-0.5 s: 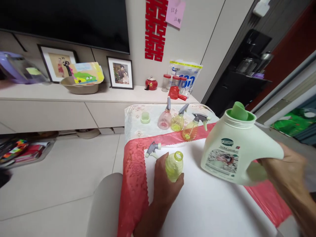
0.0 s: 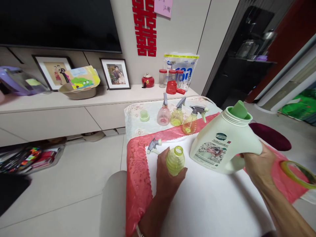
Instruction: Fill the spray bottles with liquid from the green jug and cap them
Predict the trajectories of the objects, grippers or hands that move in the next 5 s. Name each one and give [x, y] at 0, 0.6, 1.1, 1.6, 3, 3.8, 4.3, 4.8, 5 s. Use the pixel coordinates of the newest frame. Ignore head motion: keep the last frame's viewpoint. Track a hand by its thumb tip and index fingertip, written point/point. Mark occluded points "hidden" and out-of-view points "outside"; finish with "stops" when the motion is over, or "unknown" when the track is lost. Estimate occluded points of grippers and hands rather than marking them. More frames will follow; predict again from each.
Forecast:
yellow ribbed spray bottle: [175, 161] [160, 161] [158, 160] [168, 159] [172, 159] stops
grey trigger spray head: [154, 145] [154, 145] [154, 142] [187, 79] [185, 152] [181, 148] [178, 150] [174, 146] [175, 146]
left hand: [181, 168]/[168, 149] [167, 160]/[151, 151] [165, 159]/[148, 150] [173, 164]/[160, 150] [177, 162]/[165, 149] [177, 163]/[167, 149] [177, 164]/[168, 150] [178, 162]/[172, 153] [177, 163]/[168, 152]
right hand: [240, 146]/[241, 143] [189, 163]/[184, 160] [160, 145]/[163, 139] [184, 104]/[182, 108] [175, 161]/[179, 131] [174, 154]/[172, 144] [176, 155]/[175, 144] [174, 154]/[173, 147] [175, 154]/[174, 147]

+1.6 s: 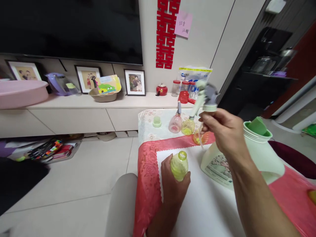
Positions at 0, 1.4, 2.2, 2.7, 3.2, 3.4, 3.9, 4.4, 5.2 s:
grey trigger spray head: [208, 94] [200, 160] [197, 156] [194, 158] [190, 153] [190, 153] [193, 151] stops
left hand: [184, 173]/[172, 156] [188, 171]/[176, 156] [188, 173]/[179, 157] [188, 173]/[180, 158] [189, 172]/[184, 161] [188, 172]/[180, 159] stops
right hand: [202, 115]/[200, 119] [189, 169]/[193, 140] [189, 161]/[186, 151] [191, 163]/[189, 152] [188, 162]/[187, 154] [189, 162]/[187, 155] [186, 160]/[186, 154] [190, 162]/[187, 156] [188, 164]/[185, 153]

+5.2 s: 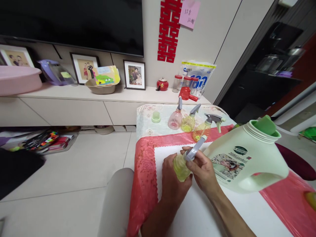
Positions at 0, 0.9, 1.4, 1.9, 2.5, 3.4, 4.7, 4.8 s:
yellow ribbed spray bottle: [182, 167] [181, 167] [181, 167] [181, 167] [182, 168] [191, 173] [206, 193] [208, 195]
grey trigger spray head: [194, 149] [194, 151] [193, 150] [193, 150] [194, 149] [209, 153] [229, 163] [230, 163]
left hand: [186, 170]/[179, 156] [187, 171]/[177, 156] [187, 171]/[177, 156] [185, 171]/[178, 155] [187, 173]/[180, 156] [202, 192]/[184, 155] [216, 221]/[205, 172] [218, 226]/[208, 173]
right hand: [187, 162]/[184, 150] [189, 164]/[183, 154] [189, 163]/[183, 153] [190, 163]/[182, 153] [190, 159]/[182, 156] [203, 164]/[194, 156] [223, 177]/[209, 171] [224, 178]/[209, 169]

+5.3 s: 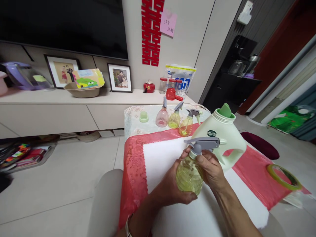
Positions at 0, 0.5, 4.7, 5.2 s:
yellow ribbed spray bottle: [190, 176] [190, 175] [238, 129] [238, 129]
grey trigger spray head: [203, 143] [204, 143] [247, 117] [247, 117]
pale green detergent jug: [221, 138] [221, 138] hidden [204, 148]
left hand: [198, 203]/[189, 151] [199, 203]/[191, 152] [191, 120]/[187, 116] [185, 116]/[183, 114]

